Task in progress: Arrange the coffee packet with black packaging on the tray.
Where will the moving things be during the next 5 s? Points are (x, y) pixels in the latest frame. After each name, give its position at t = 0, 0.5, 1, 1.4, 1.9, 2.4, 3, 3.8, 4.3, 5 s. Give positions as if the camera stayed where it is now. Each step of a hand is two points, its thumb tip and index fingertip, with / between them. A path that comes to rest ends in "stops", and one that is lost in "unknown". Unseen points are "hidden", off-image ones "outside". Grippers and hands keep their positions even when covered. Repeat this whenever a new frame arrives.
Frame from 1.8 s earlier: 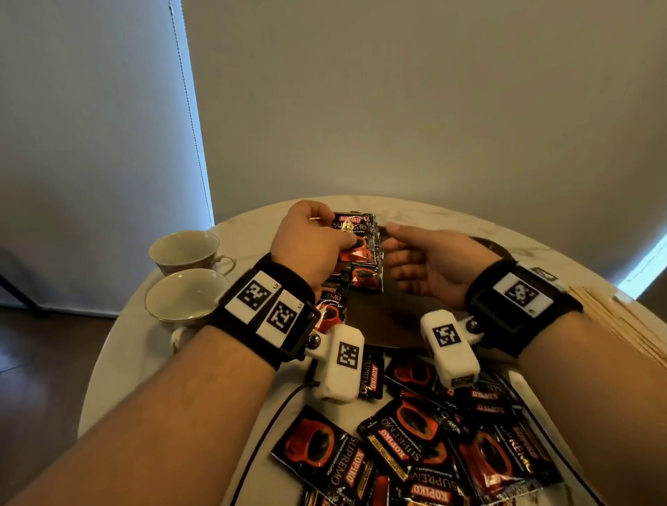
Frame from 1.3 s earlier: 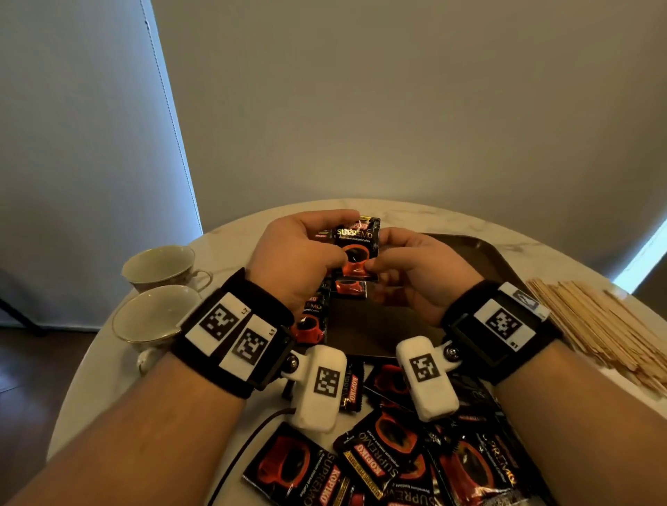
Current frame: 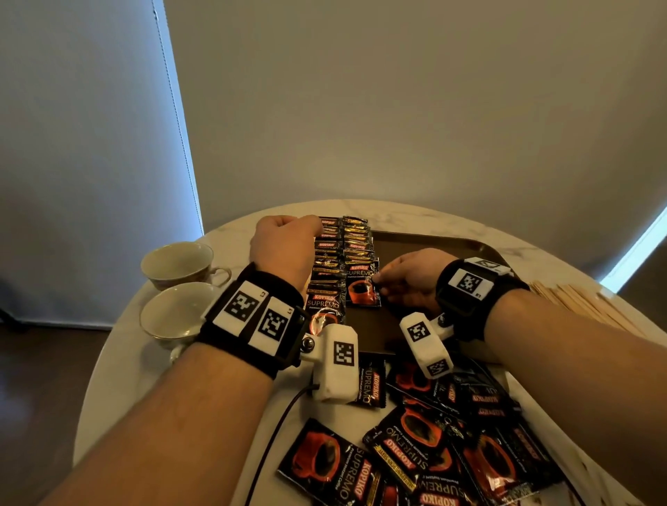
bunch of black coffee packets: (401, 451) (401, 451) (401, 451) (401, 451) (401, 451) (401, 451) outside (339, 430) (323, 414) (351, 297)
left hand: (313, 220)/(303, 218) (316, 226)/(312, 232) (317, 229)/(309, 235) (318, 230)/(310, 235) (313, 230)/(309, 237) (348, 206)/(343, 217) outside outside/(327, 449) outside/(324, 440) (396, 445)/(343, 318)
right hand: (376, 283)/(379, 281) (389, 271)/(379, 269) (384, 258)/(380, 254) (393, 239)/(389, 247) (387, 199)/(380, 224) (375, 262)/(374, 257) outside/(360, 490) outside/(354, 448) outside/(340, 451) (399, 349)/(373, 314)

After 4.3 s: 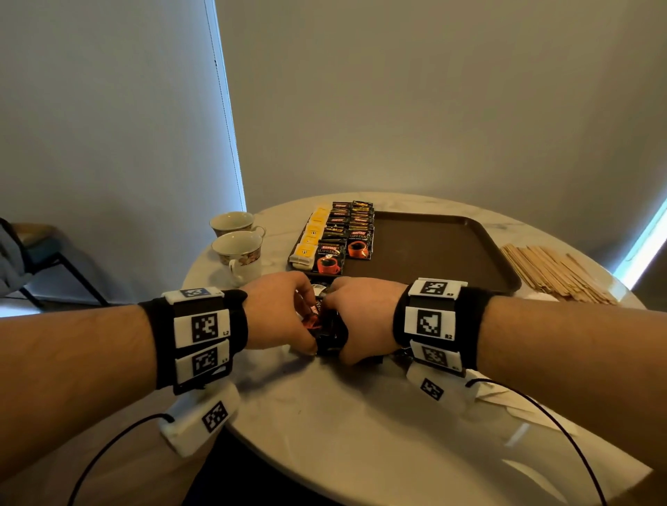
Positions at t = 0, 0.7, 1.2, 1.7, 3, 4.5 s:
bunch of black coffee packets: (326, 326) (345, 243) (357, 211) (337, 199) (333, 226) (313, 210)
small bunch of black coffee packets: hidden (394, 267) (397, 249) (394, 225) hidden hidden
black Kopiko coffee packet: hidden hidden hidden hidden (382, 182) (368, 225)
left hand: (316, 351)/(315, 307) (345, 286)/(330, 240) (369, 213)/(367, 205) (347, 198)/(348, 190) (345, 205)/(351, 202) (329, 195)/(331, 198)
right hand: (334, 357)/(328, 323) (361, 254)/(348, 237) (371, 229)/(360, 224) (385, 222)/(379, 217) (390, 190)/(403, 184) (377, 232)/(376, 229)

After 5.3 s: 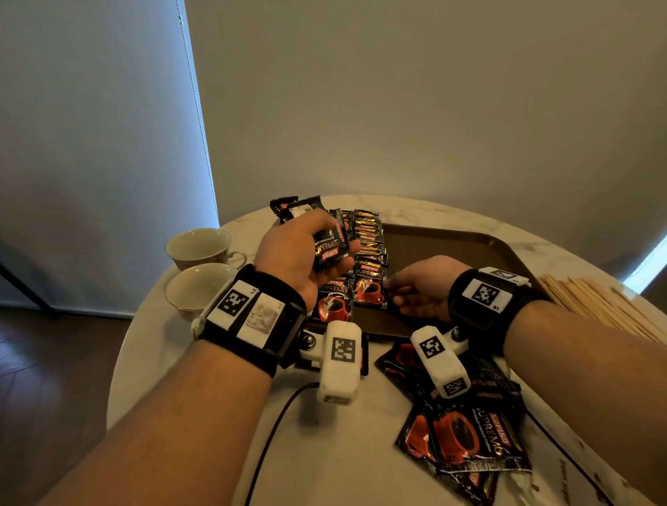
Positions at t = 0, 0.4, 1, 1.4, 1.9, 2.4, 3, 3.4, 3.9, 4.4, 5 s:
bunch of black coffee packets: (315, 230) (324, 235) (339, 244) (337, 247) (341, 244) (330, 241) (312, 228) (314, 229) (324, 236) (338, 244) (326, 239)
black Kopiko coffee packet: hidden hidden (381, 255) (388, 234) (400, 262) (388, 251) (379, 296) stops
left hand: (333, 222)/(335, 222) (345, 231)/(342, 231) (368, 237)/(364, 233) (354, 256)/(351, 243) (376, 270)/(369, 252) (362, 255)/(344, 233) (331, 234)/(316, 221) (334, 236)/(318, 221) (340, 240)/(331, 225) (368, 226)/(364, 233) (361, 253)/(348, 237)
right hand: (387, 290)/(388, 291) (389, 277)/(388, 280) (388, 262)/(380, 249) (408, 249)/(403, 239) (387, 266)/(394, 221) (396, 257)/(398, 246) (395, 285)/(391, 282) (393, 281)/(394, 289) (391, 279)/(392, 294) (393, 261)/(391, 249) (398, 253)/(398, 234)

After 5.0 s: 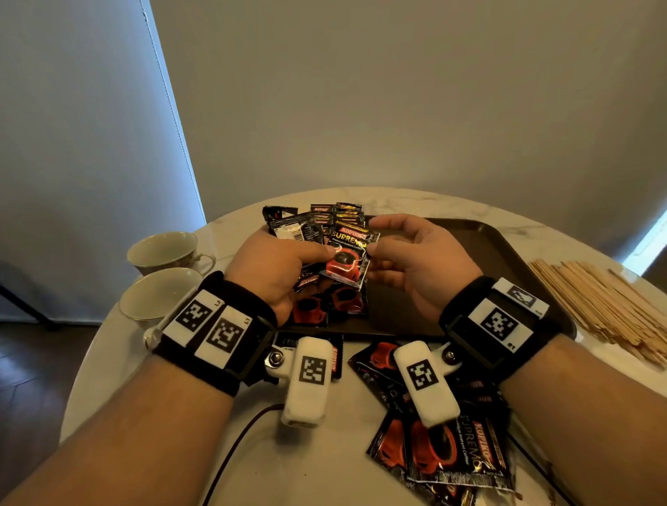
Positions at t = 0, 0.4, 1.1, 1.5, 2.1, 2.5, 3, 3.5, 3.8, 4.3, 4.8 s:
bunch of black coffee packets: (295, 235) (287, 233) (303, 241) (305, 242) (317, 244) (307, 239) (291, 227) (287, 233) (282, 226) stops
black Kopiko coffee packet: (349, 254) (351, 298) (349, 303) stops
black Kopiko coffee packet: hidden hidden hidden hidden (338, 247) (360, 234) (344, 228) (386, 212) (394, 216) (374, 214) (373, 217)
left hand: (332, 248)/(319, 232) (308, 233)/(306, 225) (325, 242)/(318, 228) (327, 245)/(319, 229) (370, 273)/(364, 245) (348, 243)/(340, 235) (332, 239)/(328, 233) (306, 236)/(312, 230) (298, 232)/(301, 222) stops
right hand: (371, 246)/(371, 225) (369, 283)/(360, 264) (370, 280)/(370, 285) (370, 278)/(366, 287) (351, 247)/(359, 255) (380, 227)/(381, 224) (379, 244)/(364, 229) (401, 230)/(405, 215) (404, 223)/(406, 225) (388, 220)/(390, 220) (381, 195)/(382, 210)

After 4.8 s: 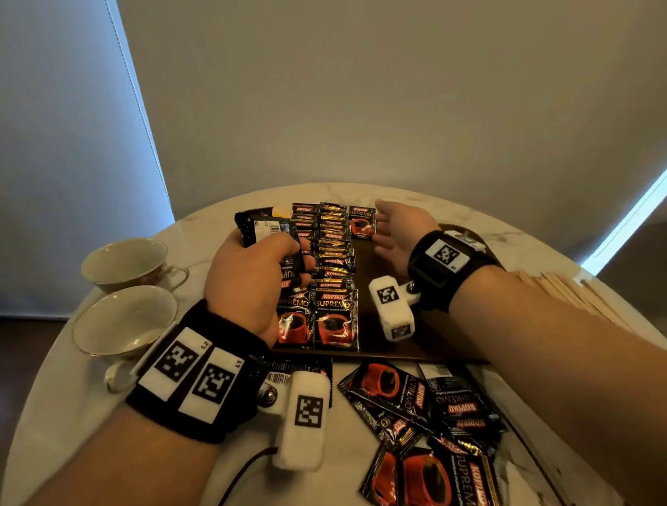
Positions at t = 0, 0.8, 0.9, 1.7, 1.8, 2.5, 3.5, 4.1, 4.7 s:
bunch of black coffee packets: (271, 238) (273, 244) (272, 246) (292, 260) (296, 256) (325, 223) (337, 225) (301, 217) (293, 218)
black Kopiko coffee packet: hidden hidden hidden hidden hidden (365, 219) (380, 244) (393, 203) (365, 231)
left hand: (290, 244)/(290, 231) (289, 244)/(292, 234) (286, 244)/(291, 234) (295, 252)/(300, 240) (304, 248)/(303, 236) (352, 209)/(347, 206) (384, 260)/(371, 226) (318, 228)/(320, 212) (306, 228)/(307, 210)
right hand: (370, 201)/(369, 215) (355, 236)/(347, 238) (355, 239)/(344, 239) (357, 267)/(337, 261) (365, 260)/(357, 258) (383, 230)/(388, 209) (396, 214)/(381, 220) (401, 222)/(401, 220) (376, 237)/(379, 236)

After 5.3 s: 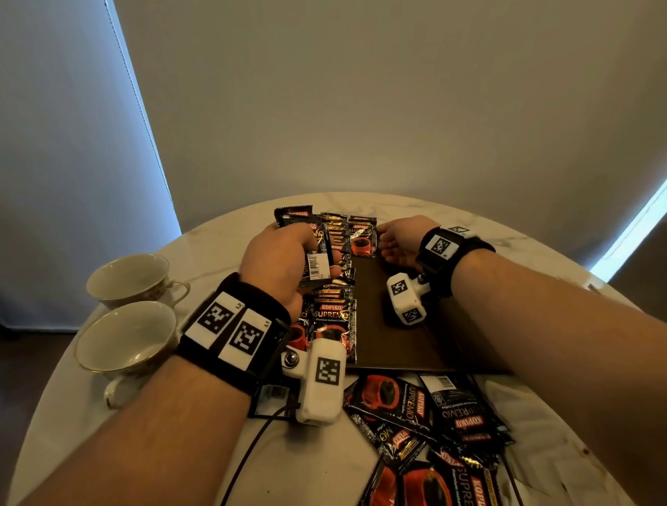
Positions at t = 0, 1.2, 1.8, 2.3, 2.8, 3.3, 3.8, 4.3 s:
bunch of black coffee packets: (310, 245) (307, 237) (315, 233) (291, 227) (288, 226) (309, 236) (331, 246) (331, 228)
black Kopiko coffee packet: hidden (373, 223) (366, 226) (382, 237) (365, 248) (366, 248) hidden hidden
black Kopiko coffee packet: hidden hidden hidden hidden hidden (329, 233) (383, 243) (371, 249)
left hand: (313, 246)/(314, 231) (298, 210)/(310, 213) (352, 246)/(337, 225) (301, 231)/(302, 224) (299, 231)/(298, 222) (338, 242)/(325, 225) (327, 230)/(333, 226) (373, 225)/(384, 223)
right hand: (384, 234)/(377, 238) (371, 242)/(367, 210) (389, 205)/(367, 220) (390, 242)/(392, 238) (374, 249)/(382, 251) (373, 221)/(376, 229) (396, 242)/(389, 247) (381, 232)/(377, 249)

